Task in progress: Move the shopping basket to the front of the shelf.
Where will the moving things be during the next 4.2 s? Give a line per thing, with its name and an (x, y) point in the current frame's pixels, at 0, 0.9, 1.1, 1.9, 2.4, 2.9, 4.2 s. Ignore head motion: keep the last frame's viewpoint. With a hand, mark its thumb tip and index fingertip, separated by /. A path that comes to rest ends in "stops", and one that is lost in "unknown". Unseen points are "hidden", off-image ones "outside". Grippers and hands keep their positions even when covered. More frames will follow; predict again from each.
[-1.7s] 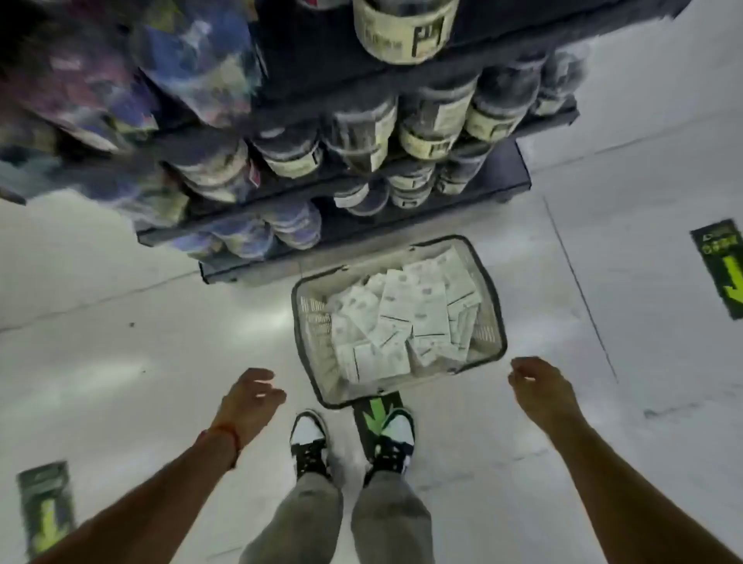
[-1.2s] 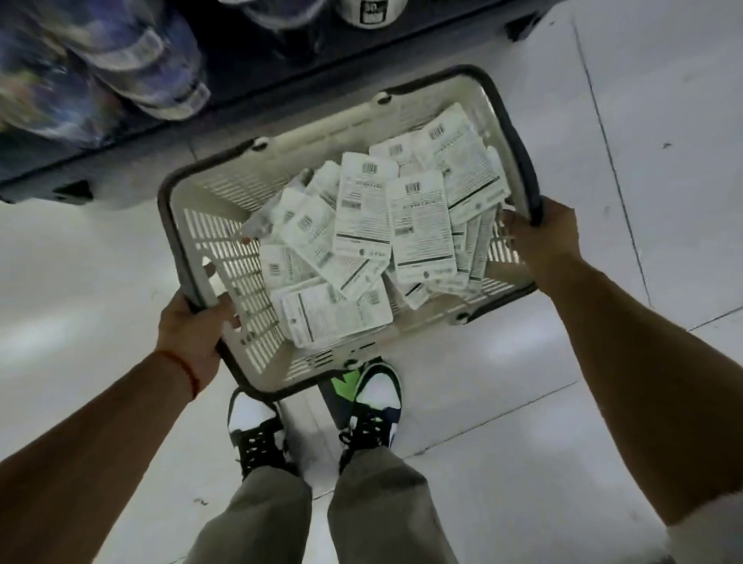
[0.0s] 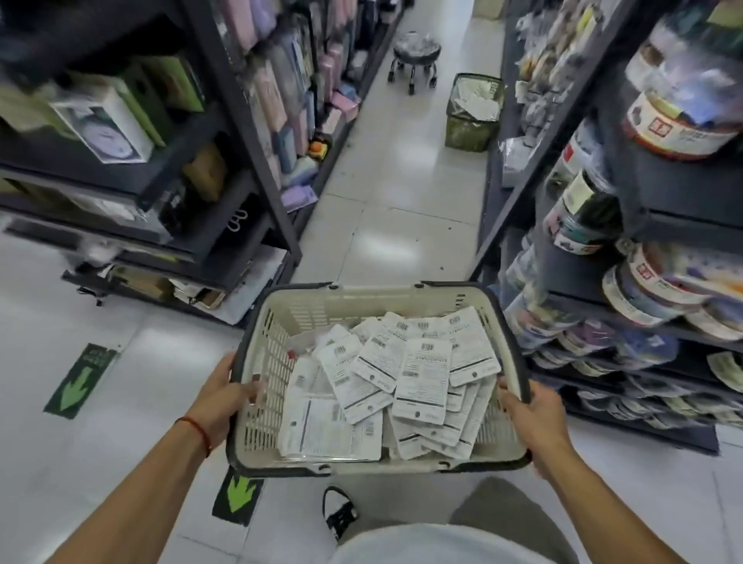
beige shopping basket: (378, 378) (372, 92) (384, 55) outside outside outside outside
white correction tape pack: (423, 379) (397, 91) (407, 56) outside outside outside outside
white correction tape pack: (470, 345) (423, 66) (433, 30) outside outside outside outside
white correction tape pack: (385, 351) (375, 77) (388, 41) outside outside outside outside
white correction tape pack: (348, 374) (353, 87) (365, 50) outside outside outside outside
left hand: (260, 393)/(260, 359) (299, 99)/(299, 85) (317, 61)/(316, 54) outside outside outside outside
right hand: (497, 393)/(496, 383) (444, 107)/(446, 99) (452, 66)/(456, 65) outside outside outside outside

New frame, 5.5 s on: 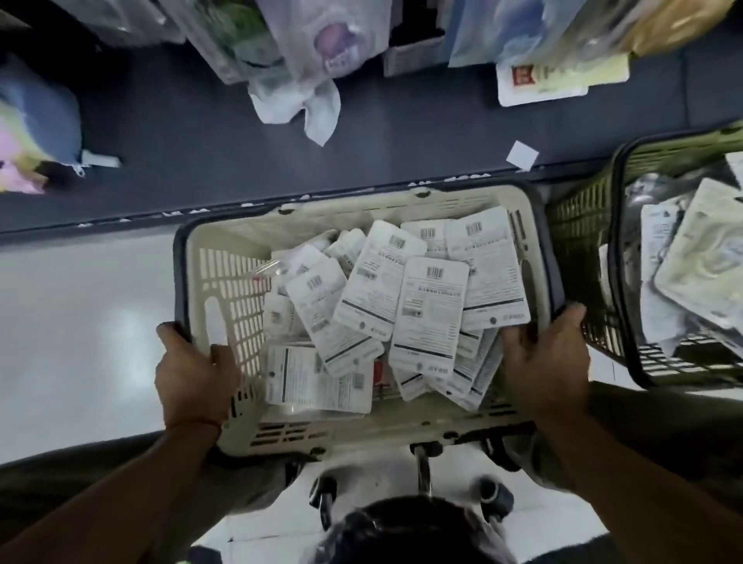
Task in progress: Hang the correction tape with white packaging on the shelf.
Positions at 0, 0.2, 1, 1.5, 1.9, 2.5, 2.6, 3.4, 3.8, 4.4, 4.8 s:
beige shopping basket: (369, 323) (364, 330) (370, 373) stops
white correction tape pack: (428, 316) (426, 321) (426, 337) (315, 328) (313, 307) (216, 329) (199, 332) (140, 332) (117, 339) (66, 353) hidden
white correction tape pack: (489, 267) (491, 279) (492, 310) (482, 275) (472, 304) (263, 351) (250, 352) (173, 341) (150, 348) (132, 397) hidden
white correction tape pack: (378, 280) (372, 297) (371, 385) (371, 385) (371, 385) (378, 310) (374, 320) (240, 376) (226, 384) (183, 547) hidden
white correction tape pack: (331, 314) (326, 335) hidden hidden (300, 517) (300, 517) (300, 517) (328, 379) (307, 421) outside hidden
left hand: (212, 348)/(189, 339) (210, 342)/(189, 327) (375, 352)/(363, 300) (322, 334)/(316, 304) (330, 317)/(310, 295) (275, 343)/(238, 302) (263, 340)/(231, 308) (249, 347)/(201, 316) (243, 347)/(175, 322) (335, 483)/(211, 283) unknown
right hand: (510, 318)/(546, 320) (520, 316)/(546, 315) (448, 325)/(433, 311) (509, 317)/(480, 269) (513, 278)/(492, 258) (375, 332)/(373, 279) (374, 330)/(369, 284) (351, 357)/(327, 305) (347, 332)/(337, 319) (338, 237)/(364, 258) unknown

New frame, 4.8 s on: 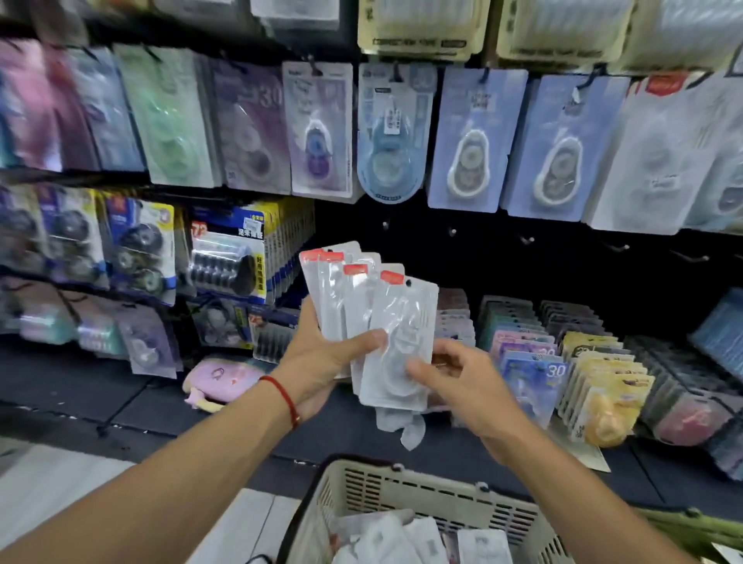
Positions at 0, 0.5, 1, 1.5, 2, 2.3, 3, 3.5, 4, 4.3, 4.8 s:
white correction tape pack: (313, 285) (260, 246) (252, 247) (255, 251) (274, 257) (267, 258) (292, 269) (313, 282) (325, 278) (361, 282) (381, 265)
white correction tape pack: (332, 297) (287, 264) (276, 261) (280, 267) (303, 282) (309, 286) (335, 294) (390, 270) (388, 266) (395, 241) hidden
white correction tape pack: (359, 316) (329, 291) (320, 291) (324, 296) (356, 289) (392, 271) (385, 243) hidden hidden hidden hidden
white correction tape pack: (399, 342) (389, 270) (390, 264) (389, 269) (392, 249) hidden hidden hidden hidden hidden hidden
left hand: (384, 343)/(346, 295) (341, 299)/(289, 263) (331, 299)/(279, 261) (335, 301)/(284, 262) (338, 290)/(301, 267) (326, 294)/(292, 269) (353, 308)/(314, 275) (333, 309)/(313, 278) (326, 301)/(318, 286) (357, 313)/(348, 285) (364, 334)/(352, 282)
right hand: (406, 358)/(410, 347) (401, 279)/(407, 274) (402, 270)/(404, 267) (397, 275)/(404, 274) (366, 303)/(373, 298) (396, 285)/(404, 284) (365, 308)/(368, 306) (398, 282)/(399, 276) (392, 290)/(411, 275) (366, 305)/(370, 296) (391, 278)/(389, 270)

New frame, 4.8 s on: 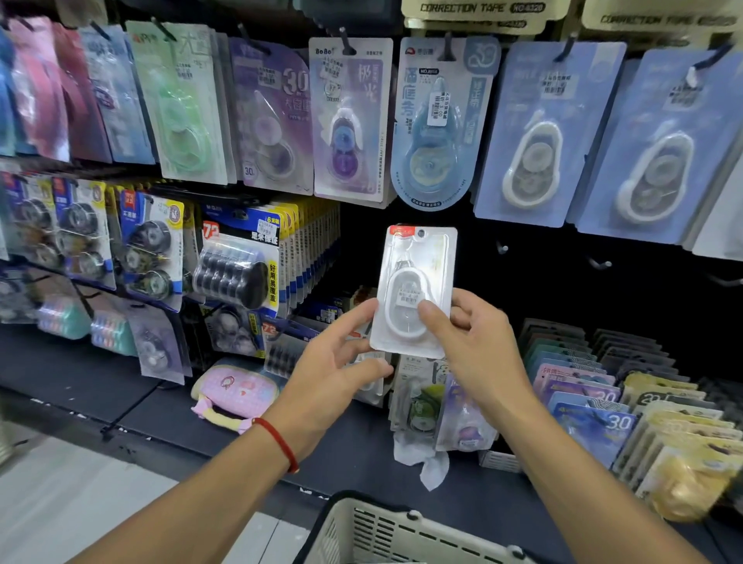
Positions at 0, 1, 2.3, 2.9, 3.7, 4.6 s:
left hand: (387, 369)/(376, 303) outside outside outside outside outside
right hand: (425, 303)/(422, 293) outside outside outside outside outside

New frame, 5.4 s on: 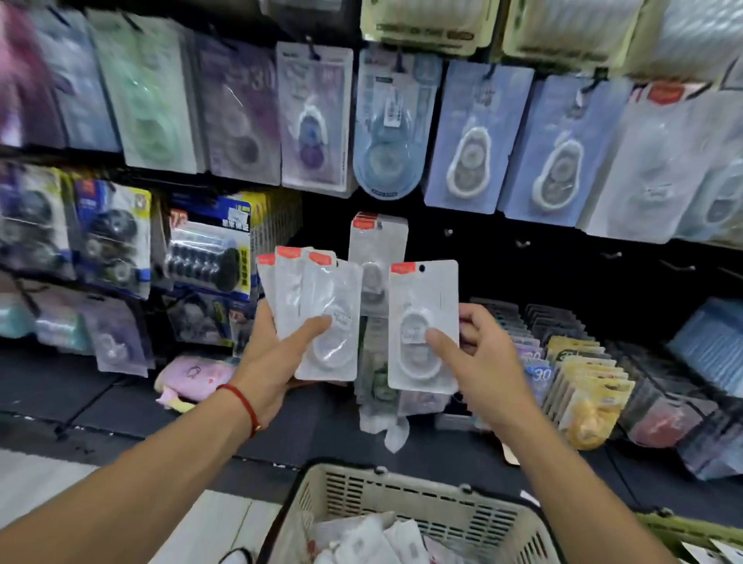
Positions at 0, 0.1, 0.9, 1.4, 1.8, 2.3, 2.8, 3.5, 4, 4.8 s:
white correction tape pack: (267, 285) (242, 280) (214, 267) (224, 271) (233, 288) (256, 281) (242, 278) (276, 294) (302, 304) (313, 301)
white correction tape pack: (288, 297) (265, 285) (241, 271) (250, 277) (256, 292) (299, 303) (287, 299) (318, 309) (376, 282) (377, 242)
white correction tape pack: (329, 319) (310, 305) (282, 293) (289, 298) (300, 311) (379, 280) (379, 270) (369, 241) hidden hidden
white correction tape pack: (423, 327) (397, 293) (322, 253) (339, 223) (306, 207) (306, 207) (306, 207) hidden hidden hidden
left hand: (329, 319)/(302, 291) (308, 307)/(279, 281) (287, 299)/(254, 269) (294, 304)/(259, 275) (305, 313)/(273, 288) (306, 299)/(294, 284) (295, 304)/(279, 279) (325, 311)/(302, 289) (315, 313)/(301, 289) (320, 321)/(309, 296)
right hand: (430, 330)/(437, 313) (417, 302)/(422, 286) (384, 275)/(396, 255) (374, 283)/(363, 243) (363, 280)/(357, 279) (381, 280)/(383, 272) (384, 262)/(392, 258) (377, 292)/(388, 279) (385, 271)/(386, 276) (392, 270)/(398, 275)

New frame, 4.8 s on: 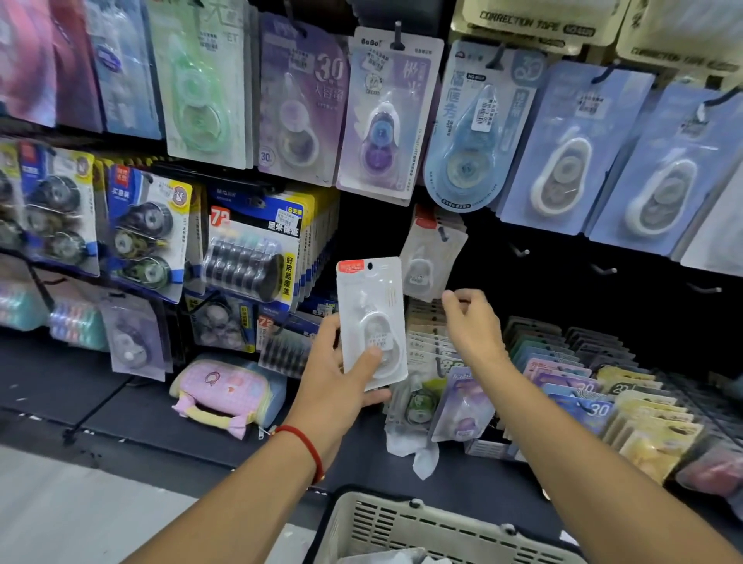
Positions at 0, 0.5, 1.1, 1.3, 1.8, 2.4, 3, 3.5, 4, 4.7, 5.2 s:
white correction tape pack: (373, 322) (441, 300) (432, 263) (429, 264) (431, 248) (477, 332) stops
left hand: (380, 346)/(370, 316) (408, 351)/(396, 308) (334, 334)/(323, 281) (318, 340)/(303, 274) (306, 352)/(303, 288) outside outside outside outside outside outside
right hand: (447, 288)/(450, 293) (450, 315)/(450, 310) (446, 314)/(461, 283) (411, 315)/(405, 274) (425, 297)/(410, 261) outside outside outside outside outside outside

